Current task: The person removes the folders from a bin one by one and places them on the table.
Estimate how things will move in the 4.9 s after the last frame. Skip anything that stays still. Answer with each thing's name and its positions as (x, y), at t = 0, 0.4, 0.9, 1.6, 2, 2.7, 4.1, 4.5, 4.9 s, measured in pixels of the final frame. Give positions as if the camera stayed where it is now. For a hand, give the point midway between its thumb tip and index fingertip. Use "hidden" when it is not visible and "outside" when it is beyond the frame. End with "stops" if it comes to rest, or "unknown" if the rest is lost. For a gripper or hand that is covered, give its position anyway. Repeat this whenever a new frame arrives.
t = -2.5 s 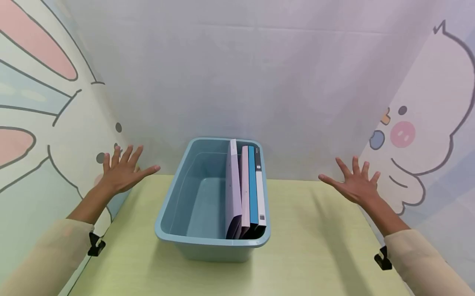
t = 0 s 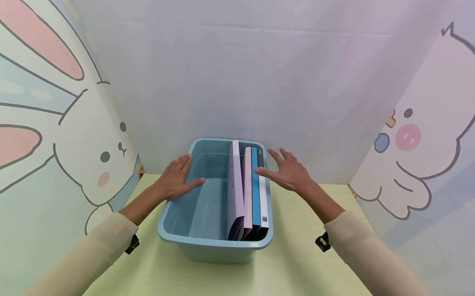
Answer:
lavender folder: (235, 190) (235, 190) (235, 190) (235, 192) (234, 188) (230, 187) (253, 178) (270, 174) (288, 173)
right hand: (265, 160) (247, 164) (232, 170) (231, 168) (233, 163) (240, 160) (288, 153) (311, 156) (331, 159)

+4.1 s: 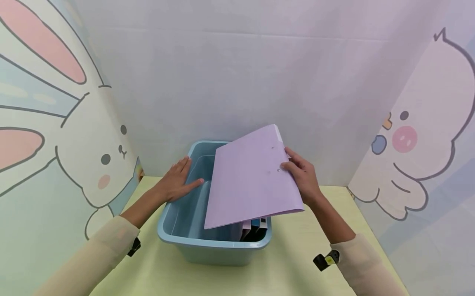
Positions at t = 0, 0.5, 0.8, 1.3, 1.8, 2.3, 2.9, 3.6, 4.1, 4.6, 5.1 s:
lavender folder: (252, 179) (269, 175) (287, 175) (310, 177) (317, 189) (317, 207) (322, 221) (330, 218) stops
right hand: (287, 155) (310, 157) (329, 161) (354, 166) (358, 180) (352, 200) (349, 222) (361, 226) (364, 226) (364, 225) (352, 211)

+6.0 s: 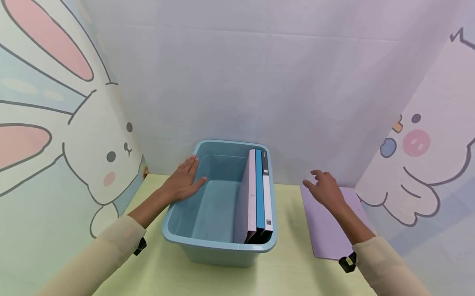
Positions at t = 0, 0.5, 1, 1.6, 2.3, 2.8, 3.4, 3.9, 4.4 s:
pink folder: (248, 195) (248, 195) (248, 195) (243, 193) (232, 193) (236, 193) (240, 194) (240, 191) (245, 188)
right hand: (311, 179) (289, 170) (259, 172) (243, 174) (229, 174) (230, 176) (238, 172) (251, 157) (261, 154)

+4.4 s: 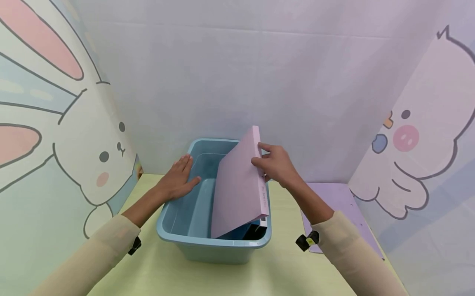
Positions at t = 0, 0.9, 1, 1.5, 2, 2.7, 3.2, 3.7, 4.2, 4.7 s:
pink folder: (240, 186) (248, 183) (250, 182) (260, 182) (275, 183) (307, 183) (315, 193) (322, 203) (316, 218) (317, 219)
right hand: (255, 151) (279, 153) (282, 153) (295, 154) (311, 158) (347, 165) unknown

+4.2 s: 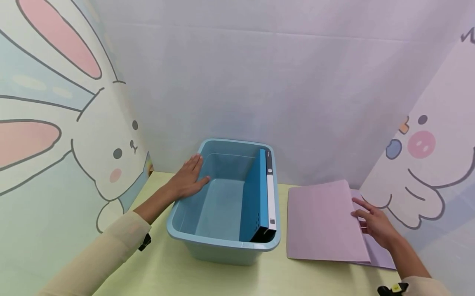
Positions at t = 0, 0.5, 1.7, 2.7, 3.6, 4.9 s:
right hand: (354, 206) (352, 218) (361, 227) (352, 204) (308, 176) (262, 172)

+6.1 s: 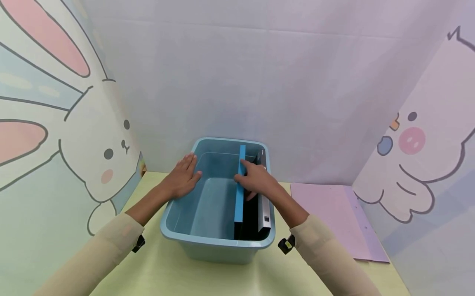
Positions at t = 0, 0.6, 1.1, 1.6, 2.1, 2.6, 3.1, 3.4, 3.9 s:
blue folder: (240, 192) (245, 193) (237, 191) (235, 185) (237, 183) (244, 180) (257, 181) (268, 180) (285, 179)
right hand: (237, 169) (243, 172) (247, 165) (256, 160) (265, 160) (278, 161) (293, 163) (304, 162) (322, 162)

